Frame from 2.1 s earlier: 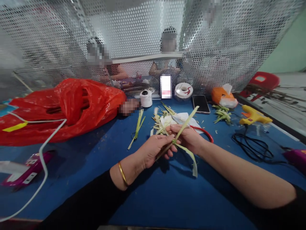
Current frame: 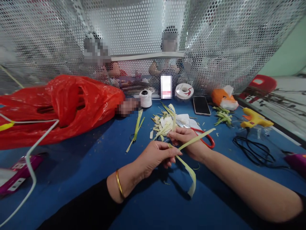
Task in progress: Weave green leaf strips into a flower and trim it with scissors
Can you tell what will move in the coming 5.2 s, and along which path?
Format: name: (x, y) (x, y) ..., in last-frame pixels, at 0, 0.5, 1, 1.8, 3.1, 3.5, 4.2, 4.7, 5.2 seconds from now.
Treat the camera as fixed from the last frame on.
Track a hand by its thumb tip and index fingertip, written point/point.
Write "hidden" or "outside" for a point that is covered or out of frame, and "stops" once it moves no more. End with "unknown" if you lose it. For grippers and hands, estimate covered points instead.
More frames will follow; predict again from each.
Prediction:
woven green leaf flower: (175, 152) (178, 152) (177, 151) (176, 153) (169, 142) (165, 138) (167, 142) (171, 147) (177, 152)
left hand: (181, 150)/(181, 155) (179, 152)/(184, 154) (179, 150)/(183, 154) (179, 150)/(182, 156) (170, 140)/(174, 143) (164, 133)/(169, 138) (169, 137)/(173, 143) (176, 147)/(175, 150) (181, 151)/(183, 155)
right hand: (168, 134)/(170, 138) (167, 135)/(171, 139) (168, 136)/(168, 139) (167, 143)/(172, 147) (171, 132)/(172, 135) (172, 129)/(172, 130) (169, 134)/(169, 136) (170, 135)/(177, 141) (169, 126)/(166, 128)

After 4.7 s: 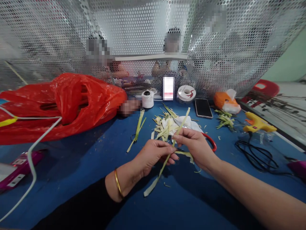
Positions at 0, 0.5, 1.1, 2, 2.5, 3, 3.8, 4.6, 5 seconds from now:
woven green leaf flower: (173, 148) (179, 154) (179, 155) (173, 150) (173, 152) (174, 149) (173, 148) (174, 146) (177, 151)
thin pale green leaf strip: (136, 135) (136, 135) (136, 136) (211, 109) (159, 140) (162, 140) (154, 134) (150, 133) (155, 134)
wide green leaf strip: (140, 123) (140, 123) (139, 123) (156, 111) stops
left hand: (178, 149)/(177, 152) (183, 153)/(185, 157) (183, 155)/(186, 158) (179, 149)/(178, 154) (181, 152)/(180, 155) (171, 139)/(178, 150) (175, 143)/(179, 150) (176, 144)/(178, 148) (179, 150)/(181, 154)
right hand: (173, 136)/(179, 143) (171, 127)/(168, 129) (147, 121)/(144, 120) (216, 110)/(217, 112) (175, 146)/(174, 148) (178, 146)/(174, 149) (177, 145)/(174, 147) (179, 137)/(179, 141) (176, 142)/(176, 143)

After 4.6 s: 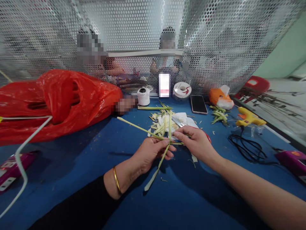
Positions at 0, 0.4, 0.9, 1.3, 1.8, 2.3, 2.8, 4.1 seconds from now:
woven green leaf flower: (170, 142) (173, 147) (170, 143) (172, 145) (174, 149) (167, 145) (168, 146) (177, 162)
thin pale green leaf strip: (145, 130) (151, 132) (145, 131) (148, 131) (149, 133) (144, 132) (145, 134) (156, 136)
left hand: (172, 141)/(174, 144) (174, 146)/(177, 150) (174, 142)/(175, 143) (175, 145)/(177, 147) (176, 150)/(175, 157) (172, 143)/(173, 147) (172, 144)/(173, 147) (176, 165)/(181, 163)
right hand: (174, 133)/(174, 138) (171, 138)/(172, 140) (170, 141)/(171, 141) (172, 138)/(171, 138) (172, 141)/(174, 145) (162, 178)/(156, 170) (161, 183)/(153, 177) (169, 154)/(171, 158)

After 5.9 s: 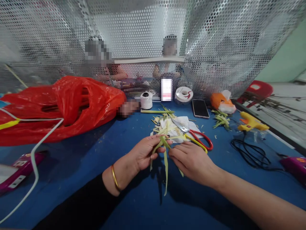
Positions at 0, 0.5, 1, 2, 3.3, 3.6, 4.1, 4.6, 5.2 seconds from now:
woven green leaf flower: (163, 141) (164, 140) (166, 143) (172, 146) (169, 144) (167, 143) (172, 151) (172, 149) (173, 152)
thin pale green leaf strip: (166, 167) (164, 166) (178, 171) (187, 165) (185, 162) (190, 171) (186, 169) (185, 167) (188, 171)
left hand: (166, 139)/(167, 137) (164, 140)/(168, 137) (170, 143)/(171, 141) (175, 142)/(175, 142) (170, 144)/(174, 142) (169, 143)/(172, 142) (172, 151)/(177, 148) (171, 151)/(175, 145) (173, 153)/(177, 150)
right hand: (172, 155)/(171, 159) (173, 154)/(170, 156) (168, 156)/(172, 158) (179, 142)/(177, 145) (181, 145)/(172, 144) (180, 147)/(169, 143) (180, 141)/(176, 143) (181, 139)/(178, 143) (186, 140)/(173, 133)

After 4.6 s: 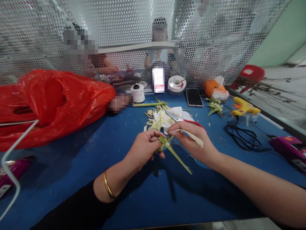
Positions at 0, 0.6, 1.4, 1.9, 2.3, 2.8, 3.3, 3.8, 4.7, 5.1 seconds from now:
woven green leaf flower: (164, 142) (166, 145) (165, 143) (165, 144) (166, 145) (166, 147) (151, 131) (158, 136) (159, 133) (157, 132)
thin pale green leaf strip: (178, 158) (181, 162) (180, 159) (183, 161) (182, 165) (184, 168) (172, 137) (172, 139) (184, 114) (193, 124)
left hand: (163, 144)/(168, 137) (166, 146)/(170, 143) (164, 145)/(165, 141) (163, 147)/(166, 143) (166, 147)/(167, 144) (167, 147)/(168, 146) (152, 131)/(152, 125) (161, 132)/(160, 130) (163, 133)/(162, 130) (161, 131)/(157, 130)
right hand: (172, 131)/(170, 135) (178, 131)/(165, 126) (178, 134)/(164, 130) (176, 133)/(162, 134) (176, 134)/(162, 136) (176, 134)/(162, 134) (213, 134)/(183, 123) (166, 139)/(166, 144) (187, 116)/(188, 119) (165, 141)/(171, 148)

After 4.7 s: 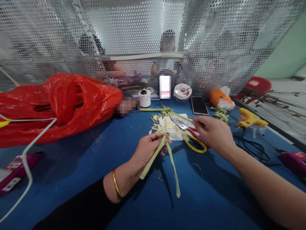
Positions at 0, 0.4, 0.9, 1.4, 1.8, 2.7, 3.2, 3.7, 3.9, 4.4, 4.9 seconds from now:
woven green leaf flower: (165, 139) (163, 137) (170, 140) (170, 144) (168, 146) (167, 150) (158, 141) (154, 136) stops
thin pale green leaf strip: (190, 121) (200, 132) (200, 132) (200, 132) (200, 132) (200, 132) (200, 132) (196, 129) (196, 130) (183, 130) (186, 138)
left hand: (170, 139)/(169, 136) (168, 136)/(164, 135) (171, 143)/(171, 137) (175, 144)/(174, 141) (175, 144)/(176, 145) (173, 147)/(174, 148) (163, 137)/(165, 136) (156, 131)/(158, 130) stops
right hand: (194, 123)/(194, 127) (172, 147)/(177, 154) (175, 139)/(172, 139) (178, 141)/(172, 138) (178, 141)/(174, 138) (169, 177)/(164, 173) (175, 168)/(167, 166) (185, 126)/(183, 128) (185, 127)/(183, 127) (181, 135)/(179, 135) (187, 125)/(191, 127)

